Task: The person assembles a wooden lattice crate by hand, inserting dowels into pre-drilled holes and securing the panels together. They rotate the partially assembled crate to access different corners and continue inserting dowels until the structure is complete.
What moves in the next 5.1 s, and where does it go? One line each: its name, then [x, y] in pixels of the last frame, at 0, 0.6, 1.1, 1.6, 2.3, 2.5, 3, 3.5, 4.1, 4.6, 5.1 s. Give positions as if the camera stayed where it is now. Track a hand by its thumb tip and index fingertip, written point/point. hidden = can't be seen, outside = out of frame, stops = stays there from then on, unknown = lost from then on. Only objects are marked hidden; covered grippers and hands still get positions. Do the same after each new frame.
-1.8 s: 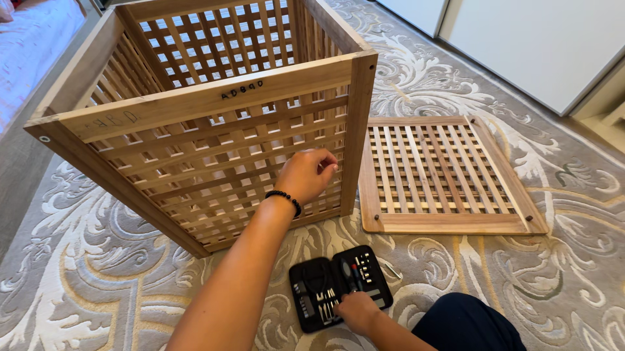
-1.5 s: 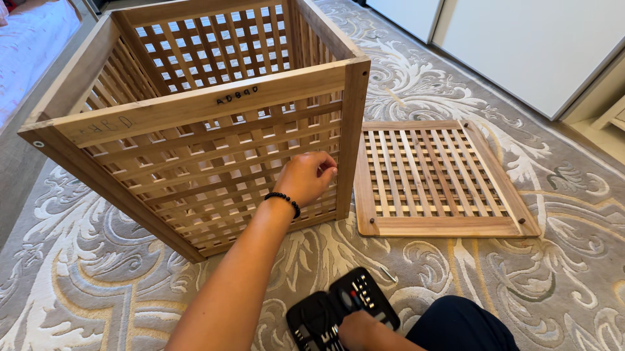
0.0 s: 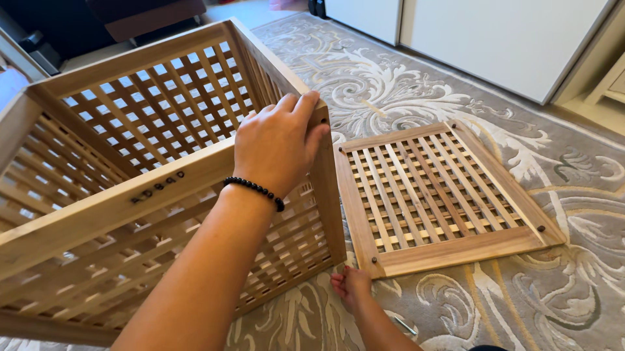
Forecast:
wooden lattice crate: [181, 185] [180, 181] [183, 178] [182, 180] [184, 177] [180, 178] [174, 191] [155, 227] [133, 241] [154, 225] [166, 215]
small metal hex key: hidden [346, 269] [345, 269] [341, 272] [350, 269] [353, 270] [245, 274] outside outside outside outside
left hand: [324, 129]/[314, 98] [326, 128]/[317, 95] [330, 128]/[321, 98] [334, 125]/[325, 96] [335, 125]/[326, 106] [335, 124]/[324, 105] [183, 152]/[173, 128] outside outside outside outside
right hand: [345, 267]/[342, 267] [350, 259]/[344, 264] [350, 261]/[344, 261] [340, 261]/[336, 265] [350, 264]/[343, 271] [351, 265]/[345, 270] [246, 280]/[243, 293] outside outside outside outside

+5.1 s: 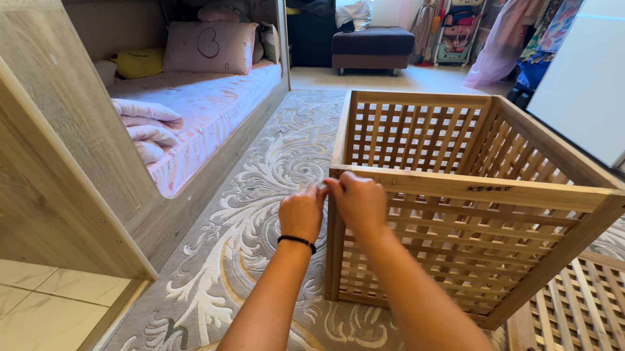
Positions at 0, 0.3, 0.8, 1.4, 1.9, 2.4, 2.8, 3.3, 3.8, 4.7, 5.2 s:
small metal hex key: [321, 185] [329, 184] [342, 178] [327, 179] [315, 181] [322, 185] [322, 178] [342, 172] [333, 176] [320, 183] [342, 179]
left hand: [326, 187]/[317, 194] [329, 186]/[319, 192] [340, 173]/[352, 182] [352, 183]/[333, 183] [294, 170]/[308, 180] [330, 189]/[310, 197] [321, 175]/[323, 191] [340, 177]/[317, 175] [300, 168]/[314, 182] [326, 183]/[312, 198] [333, 172]/[308, 171]
right hand: [328, 178]/[345, 187] [361, 176]/[364, 168] [357, 173]/[361, 168] [372, 184]/[370, 173] [371, 185]/[369, 172] [374, 183]/[370, 170] [374, 182]/[370, 169] [376, 181]/[371, 169] [376, 180]/[371, 169] [375, 182]/[370, 169] [374, 180]/[366, 167]

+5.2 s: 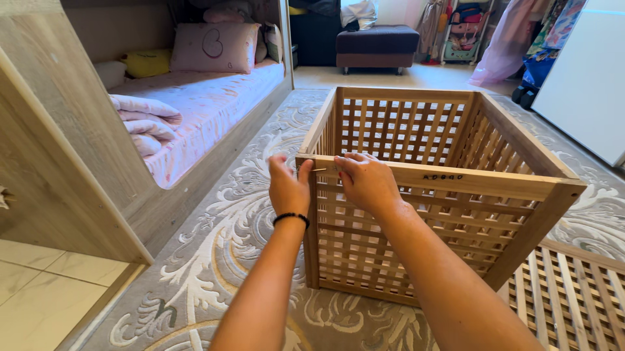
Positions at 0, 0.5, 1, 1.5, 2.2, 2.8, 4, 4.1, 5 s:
small metal hex key: [317, 170] [320, 169] [295, 167] [296, 180] [293, 177] [291, 174] hidden hidden hidden
left hand: [308, 163]/[286, 162] [324, 170]/[313, 160] [294, 154]/[287, 150] [299, 197]/[297, 186] [305, 188]/[304, 189] [281, 165]/[280, 171] [291, 189]/[302, 179] [296, 188]/[302, 178] [293, 165]/[282, 176]

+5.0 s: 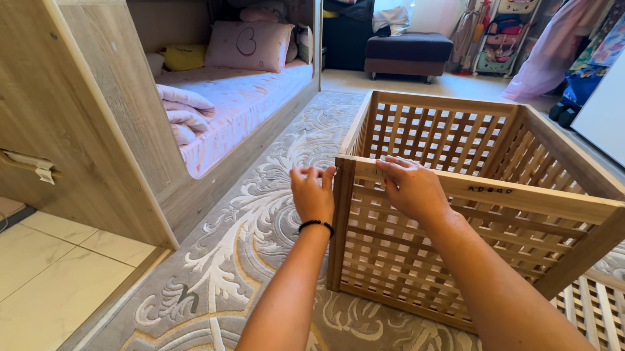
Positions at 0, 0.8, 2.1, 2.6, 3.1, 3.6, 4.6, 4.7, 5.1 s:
small metal hex key: hidden hidden [358, 184] [330, 173] [343, 179] [349, 159] [334, 172] [330, 176] [345, 190]
left hand: [333, 167]/[321, 176] [350, 200]/[336, 189] [366, 191]/[343, 179] [320, 161]/[305, 165] [362, 193]/[345, 200] [355, 161]/[337, 161] [324, 158]/[305, 148] [322, 168]/[318, 171] [336, 184]/[339, 182]
right hand: [388, 177]/[378, 162] [387, 176]/[377, 162] [390, 174]/[381, 163] [390, 172]/[380, 162] [390, 173]/[380, 162] [389, 173]/[380, 162] [390, 171]/[381, 161] [390, 172]/[381, 161] [373, 184]/[368, 166]

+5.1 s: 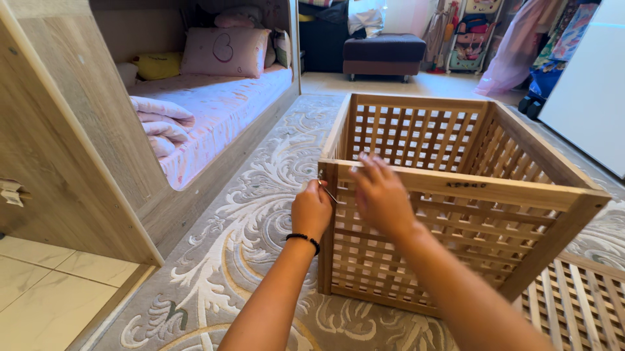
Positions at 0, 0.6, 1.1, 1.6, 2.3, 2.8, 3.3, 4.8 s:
small metal hex key: [330, 194] [322, 181] [326, 182] [330, 184] [322, 175] [328, 190] [317, 174] [401, 268]
silver screw: [321, 175] [326, 176] hidden hidden hidden hidden hidden [391, 281]
left hand: [321, 189]/[324, 186] [321, 184]/[324, 178] [320, 178]/[328, 176] [323, 173]/[325, 177] [313, 171]/[316, 179] [321, 173]/[326, 183] [316, 172]/[319, 184] [388, 282]/[384, 286]
right hand: [358, 186]/[352, 169] [330, 169]/[333, 164] [322, 199]/[314, 188] [339, 188]/[339, 184] [322, 211]/[321, 204] [328, 194]/[333, 194] [320, 172]/[325, 174] [389, 262]/[390, 271]

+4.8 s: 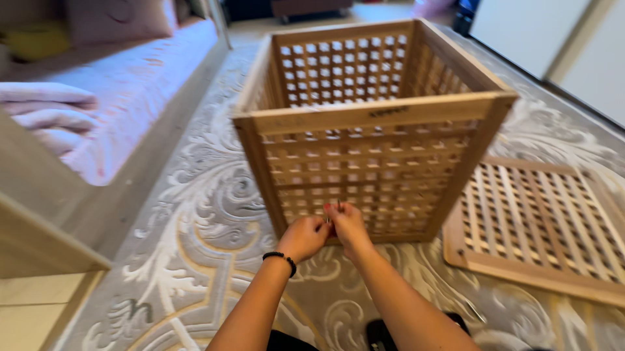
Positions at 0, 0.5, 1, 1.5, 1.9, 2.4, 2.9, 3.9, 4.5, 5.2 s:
wooden lattice crate: [363, 135] [363, 135] [363, 135] [360, 126] [353, 143] [312, 143] [285, 154] [317, 146] [306, 146] [294, 140]
small metal hex key: [339, 208] hidden hidden hidden hidden hidden hidden hidden hidden [409, 162]
left hand: [327, 224]/[324, 228] [346, 226]/[340, 228] [254, 220]/[254, 223] [251, 126]/[222, 99] [375, 138]/[362, 94] [327, 141]/[324, 113] [204, 141]/[161, 124] [232, 143]/[220, 126] [168, 142]/[179, 140] [153, 112]/[133, 131]
right hand: [327, 205]/[329, 213] [426, 287]/[438, 288] [379, 243]/[377, 240] [352, 232]/[349, 235] [440, 193]/[441, 193] [394, 210]/[405, 211] [313, 221]/[319, 214] [376, 88]/[376, 96] [436, 106]/[436, 95] [404, 147]/[408, 135]

